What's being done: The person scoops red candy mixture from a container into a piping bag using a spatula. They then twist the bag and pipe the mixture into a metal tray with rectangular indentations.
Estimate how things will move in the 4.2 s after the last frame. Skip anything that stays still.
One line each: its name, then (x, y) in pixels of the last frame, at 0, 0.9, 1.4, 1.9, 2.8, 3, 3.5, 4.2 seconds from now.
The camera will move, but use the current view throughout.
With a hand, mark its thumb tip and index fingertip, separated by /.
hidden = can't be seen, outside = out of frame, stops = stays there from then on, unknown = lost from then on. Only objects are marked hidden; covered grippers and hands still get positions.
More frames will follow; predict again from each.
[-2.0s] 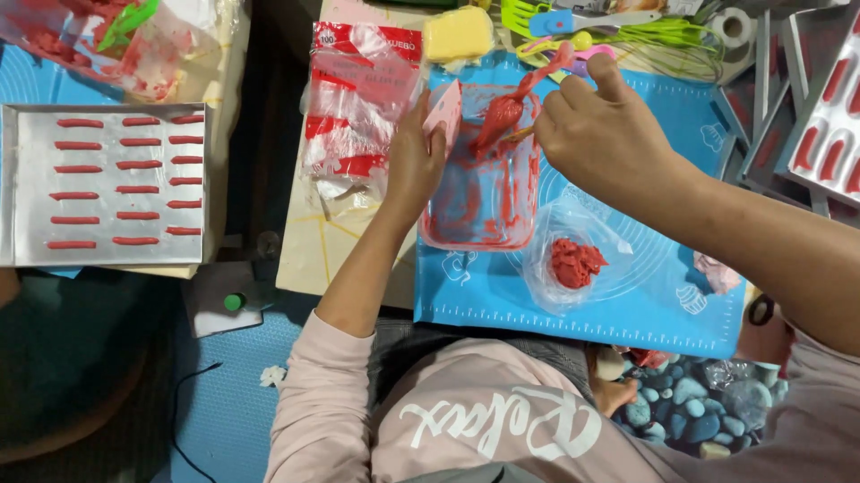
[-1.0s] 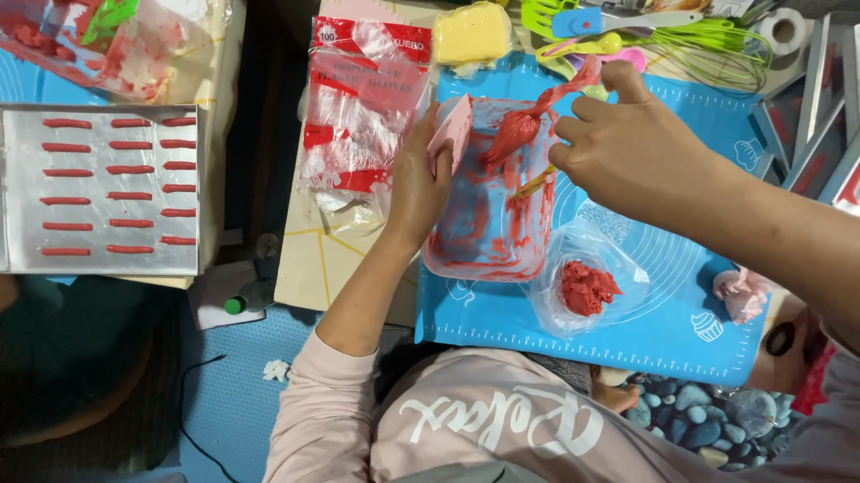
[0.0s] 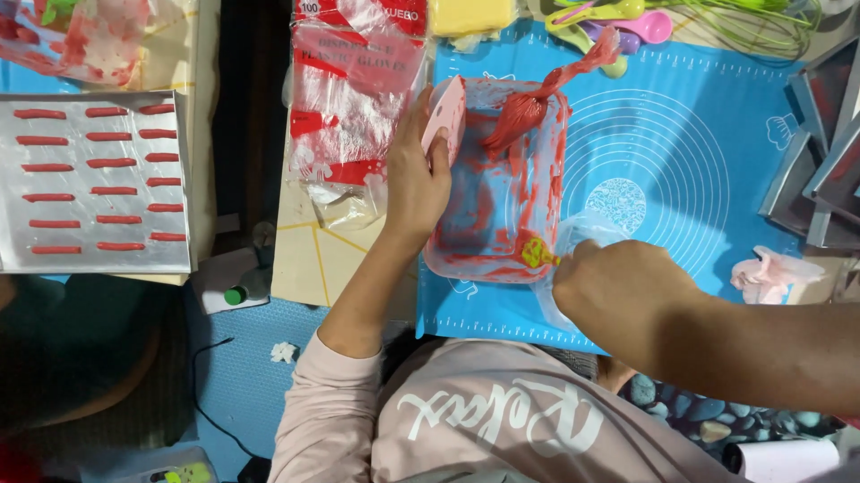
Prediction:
yellow-green spatula: (548, 256) (536, 239) (511, 251) (528, 215) (518, 245) (503, 245) (459, 187) (487, 241)
right hand: (631, 340)/(602, 303) (599, 261)/(585, 277) (578, 267)/(553, 264) (605, 229)/(572, 223) (601, 271)/(565, 266) (578, 272)/(537, 261) (503, 183)/(505, 201) (554, 221)/(552, 247)

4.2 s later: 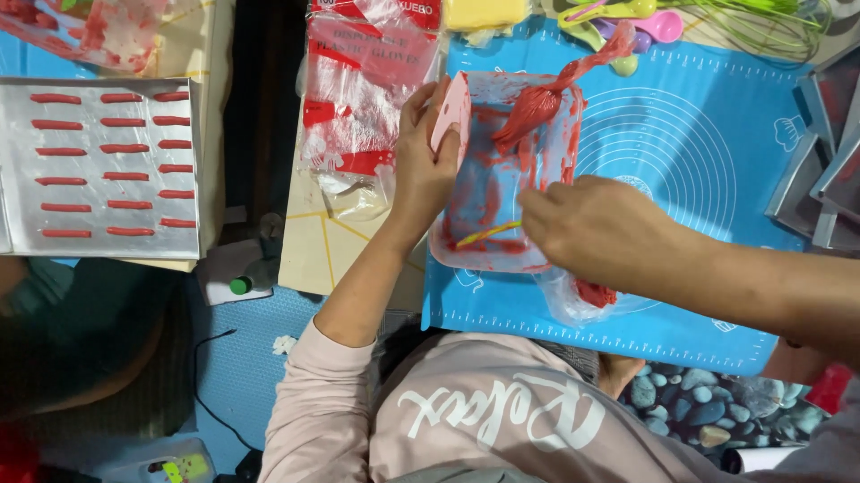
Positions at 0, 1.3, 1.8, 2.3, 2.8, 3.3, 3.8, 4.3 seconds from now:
yellow-green spatula: (503, 229) (519, 228) (678, 297) (625, 313) (602, 319) (633, 333) (641, 330) (653, 336)
pink dough scraper: (453, 115) (456, 112) (453, 113) (453, 113) (453, 113) (453, 113) (453, 113) (576, 210)
clear piping bag with red mixture: (586, 295) (586, 295) (586, 295) (609, 287) (617, 306) (623, 331) outside outside
left hand: (449, 130)/(447, 81) (452, 127)/(449, 78) (471, 238)/(458, 212) (556, 298)/(551, 300) (562, 292)/(559, 289) (558, 288)/(555, 286) (512, 228)/(506, 209) (545, 251)/(536, 261)
right hand: (570, 210)/(567, 236) (556, 239)/(531, 231) (709, 348)/(702, 321) (633, 363)/(636, 344) (621, 372)/(619, 352) (657, 382)/(651, 361) (669, 375)/(675, 356) (671, 371)/(672, 354)

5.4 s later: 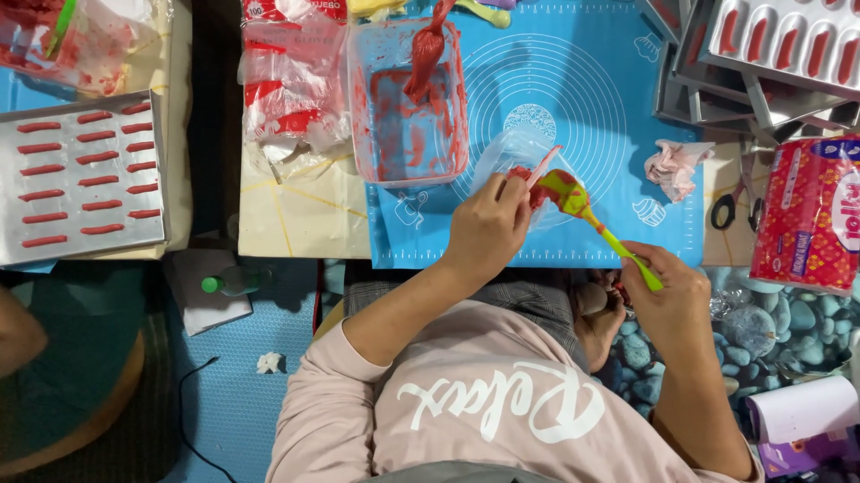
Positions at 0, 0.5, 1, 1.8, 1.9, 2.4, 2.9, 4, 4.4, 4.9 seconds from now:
yellow-green spatula: (601, 229) (562, 231) (572, 228) (606, 227) (611, 221) (589, 220) (564, 202) (577, 217) (619, 193) (456, 57)
pink dough scraper: (543, 166) (517, 154) (530, 178) (502, 152) (515, 162) (528, 236) (532, 236) (538, 152) (486, 127) (368, 39)
left hand: (523, 194)/(519, 198) (499, 176)/(497, 183) (509, 211)/(508, 217) (476, 160)/(472, 174) (482, 171)/(481, 179) (506, 262)/(508, 266) (501, 264)/(510, 268) (510, 165)/(513, 168) (448, 145)/(449, 150) (340, 25)/(340, 31)
right hand: (628, 264)/(623, 247) (594, 267)/(588, 255) (605, 258)/(585, 249) (643, 267)/(629, 249) (651, 264)/(638, 246) (634, 248)/(626, 227) (606, 217)/(593, 209) (633, 251)/(624, 236) (662, 230)/(658, 212) (491, 44)/(482, 47)

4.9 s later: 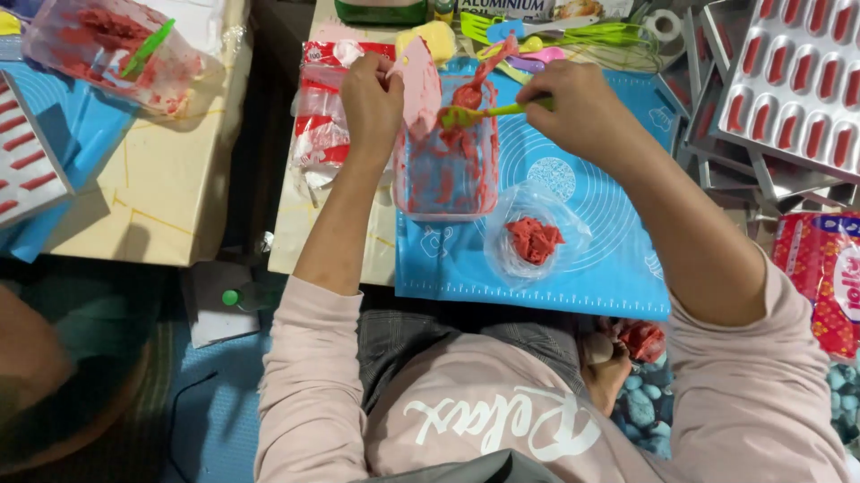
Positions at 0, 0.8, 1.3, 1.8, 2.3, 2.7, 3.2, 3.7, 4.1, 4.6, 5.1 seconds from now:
yellow-green spatula: (497, 111) (453, 104) stops
pink dough scraper: (418, 89) (410, 129) stops
clear piping bag with red mixture: (533, 237) (533, 237) (538, 240) (625, 235) (739, 249) (769, 257) (667, 195) (566, 231) (576, 227) (574, 235) (581, 231)
black-handled scissors: (742, 264) (742, 264) (742, 264) (742, 264) (742, 264) (742, 264) (742, 264) (742, 264) (742, 245) (725, 266) (647, 266)
left hand: (393, 75)/(393, 80) (405, 119)/(383, 94) (498, 265)/(480, 272) (525, 205)/(501, 228) (592, 191)/(559, 220) (680, 215)/(664, 238) (584, 207)/(607, 260) (550, 252)/(548, 241) (544, 256)/(536, 204) (612, 196)/(612, 206) (612, 206)/(608, 216)
right hand: (528, 103)/(518, 105) (539, 62)/(539, 26) (579, 241)/(583, 244) (691, 193)/(682, 211) (830, 186)/(812, 206) (598, 324)/(646, 207) (622, 182)/(645, 185) (602, 285)/(625, 251) (741, 256)/(754, 262) (708, 277)/(738, 284) (627, 275)/(623, 283)

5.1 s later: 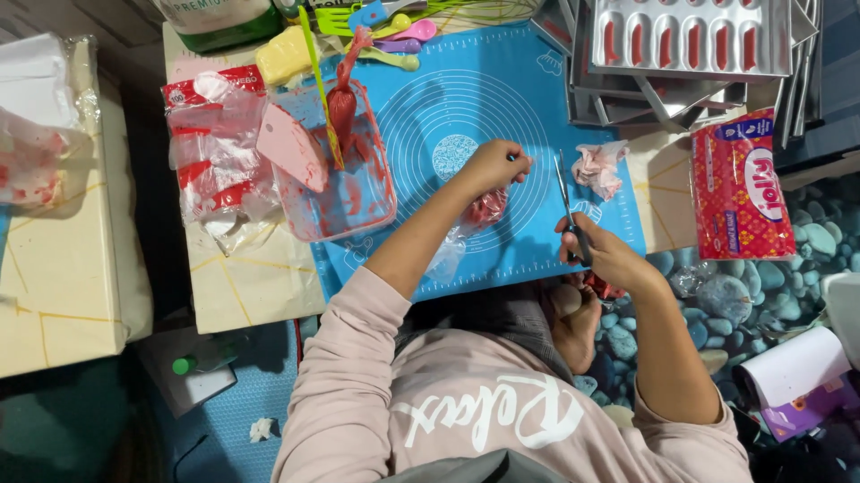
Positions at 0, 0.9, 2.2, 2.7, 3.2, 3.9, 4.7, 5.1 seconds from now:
clear piping bag with red mixture: (485, 208) (484, 208) (478, 208) (472, 213) (488, 224) (541, 179) (395, 279) (377, 281)
black-handled scissors: (570, 219) (542, 211) (567, 206) stops
crumpled pink-stained tissue: (599, 168) (599, 168) (599, 168) (599, 168) (599, 168) (610, 153) (619, 140) (429, 220)
left hand: (528, 165)/(527, 175) (530, 172)/(523, 179) (470, 249)/(453, 244) (464, 255)/(452, 252) (491, 234)/(461, 257) (451, 156)/(504, 184) (394, 258)/(417, 244) (368, 261)/(394, 243)
right hand: (555, 232)/(558, 239) (537, 224)/(540, 228) (534, 171)/(535, 170) (633, 283)/(630, 283) (534, 231)/(545, 254) (575, 173)/(575, 174) (625, 137)/(624, 131) (437, 210)/(429, 206)

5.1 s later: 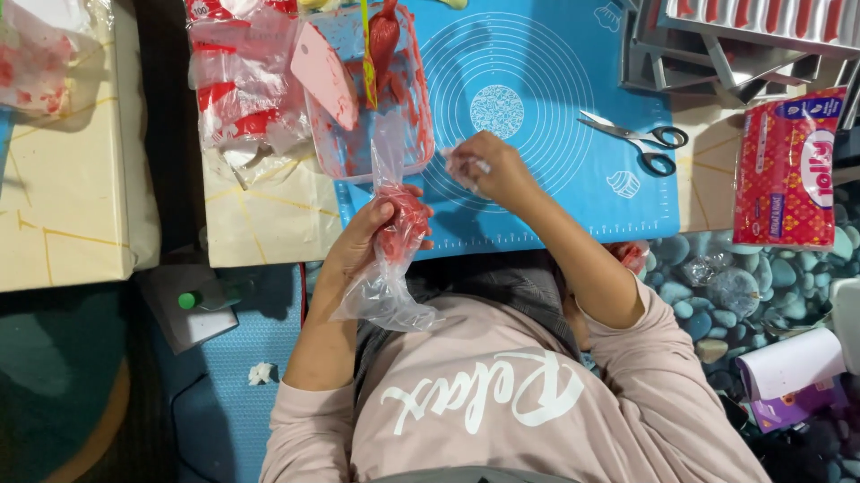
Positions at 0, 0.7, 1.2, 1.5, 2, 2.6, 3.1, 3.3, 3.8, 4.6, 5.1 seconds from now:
clear piping bag with red mixture: (399, 228) (419, 234) (430, 234) (447, 221) (502, 170) (559, 115) (598, 116) (590, 114) (580, 104) (585, 73) (588, 99)
crumpled pink-stained tissue: (464, 166) (646, 160) (643, 130) (708, 203) (709, 167) stops
left hand: (394, 204)/(419, 191) (420, 211)/(443, 198) (434, 211)/(455, 200) (454, 198)/(470, 190) (512, 139)/(497, 131) (525, 79)/(518, 82) (536, 75)/(544, 80) (523, 78)/(529, 91) (491, 121)/(496, 114) (483, 188)/(494, 187) (468, 202)/(481, 203)
right hand: (464, 165)/(456, 159) (654, 156)/(646, 148) (647, 142)/(641, 140) (719, 206)/(712, 199) (501, 209)/(513, 201) (626, 207)/(654, 193) (726, 191)/(742, 163) (572, 216)/(619, 188) (661, 49)/(644, 65) (651, 17)/(634, 49) (576, 51)/(586, 85)

